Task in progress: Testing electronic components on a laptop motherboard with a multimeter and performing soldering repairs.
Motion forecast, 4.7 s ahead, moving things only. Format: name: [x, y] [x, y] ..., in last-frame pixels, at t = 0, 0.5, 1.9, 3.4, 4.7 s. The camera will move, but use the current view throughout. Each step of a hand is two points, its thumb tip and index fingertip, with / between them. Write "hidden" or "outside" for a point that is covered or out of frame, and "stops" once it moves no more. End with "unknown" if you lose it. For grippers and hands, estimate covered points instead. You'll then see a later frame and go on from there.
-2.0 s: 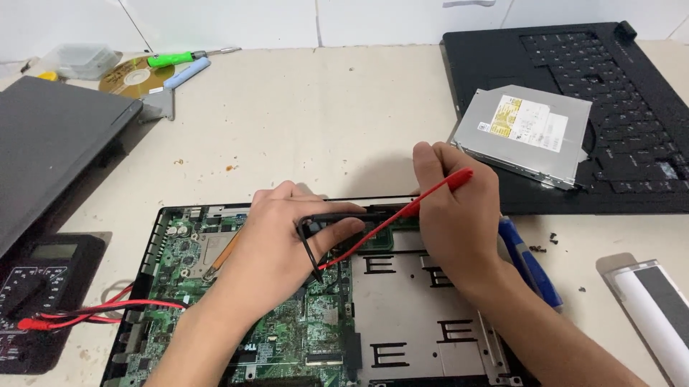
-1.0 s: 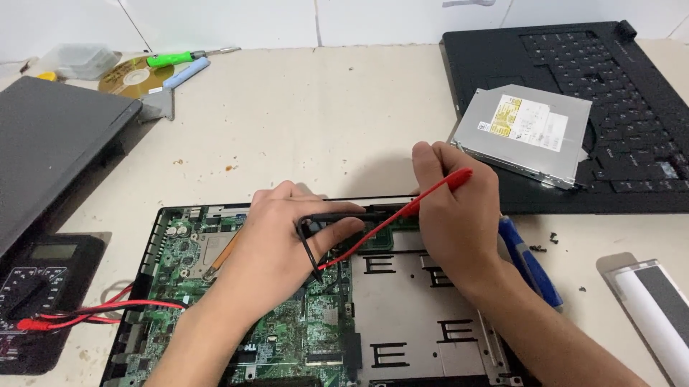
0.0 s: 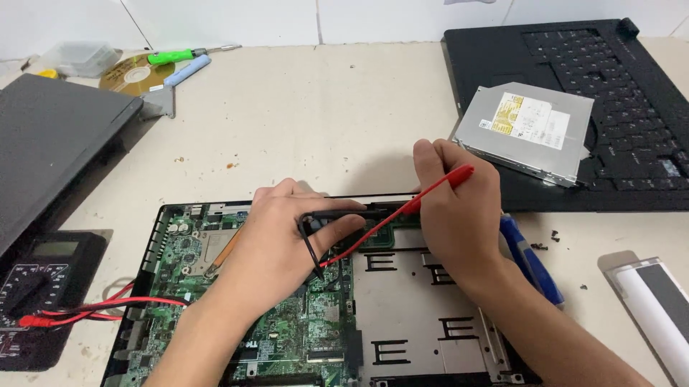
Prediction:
right hand: [421, 142]/[424, 194] [422, 142]/[422, 192] [427, 141]/[424, 191] [431, 139]/[441, 191] [427, 140]/[424, 190]

